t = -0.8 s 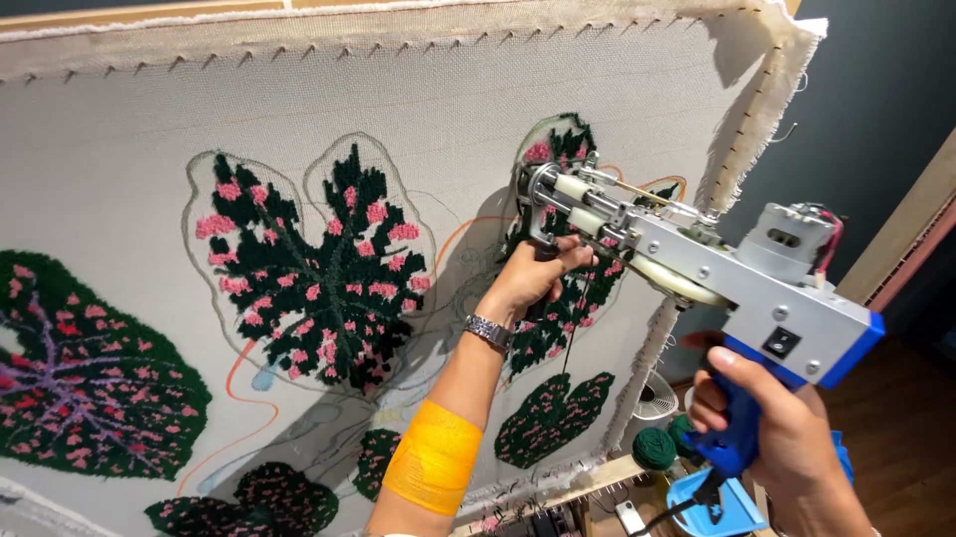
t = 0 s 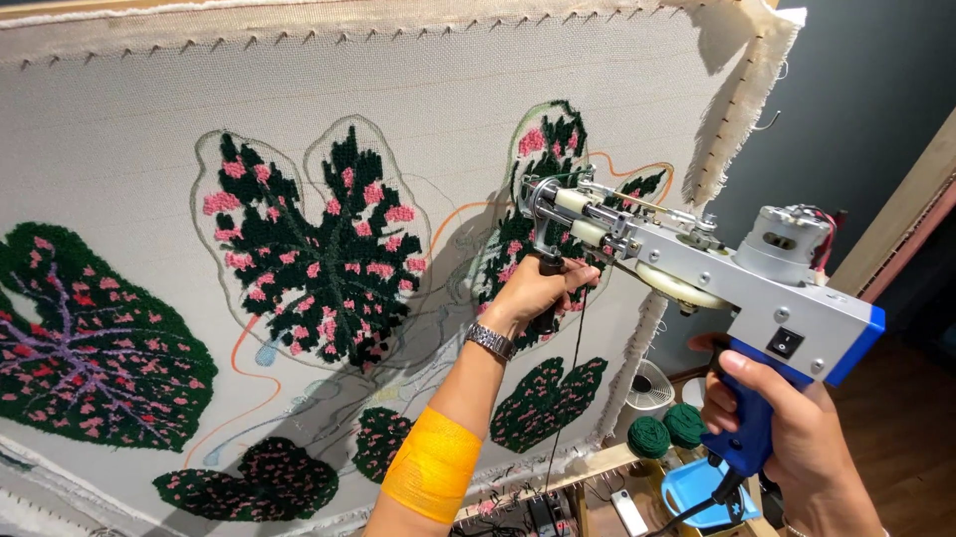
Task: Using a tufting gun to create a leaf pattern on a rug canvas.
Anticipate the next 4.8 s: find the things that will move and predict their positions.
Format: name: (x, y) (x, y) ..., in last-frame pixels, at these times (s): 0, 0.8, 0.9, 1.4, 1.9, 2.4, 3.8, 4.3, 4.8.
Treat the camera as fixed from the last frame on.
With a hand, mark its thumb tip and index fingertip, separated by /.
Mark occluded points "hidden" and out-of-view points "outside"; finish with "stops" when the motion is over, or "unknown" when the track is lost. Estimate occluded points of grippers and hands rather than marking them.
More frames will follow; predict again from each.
silver and blue tufting gun: (726, 286) (656, 285) (655, 285) (665, 267) (700, 266) (754, 283) (719, 290) (683, 286) (652, 290)
left hand: (592, 270)/(592, 279) (556, 245)/(558, 250) (554, 244)/(556, 245) (558, 225)/(566, 233) (575, 237)/(569, 235) (607, 256)/(607, 258) (578, 282)/(576, 268) (576, 256)/(572, 258) (556, 247)/(545, 245)
right hand: (731, 356)/(699, 347) (635, 336)/(627, 326) (637, 335)/(632, 332) (646, 325)/(635, 325) (692, 334)/(679, 335) (763, 364)/(722, 342) (728, 361)/(700, 348) (680, 347)/(662, 334) (634, 345)/(629, 342)

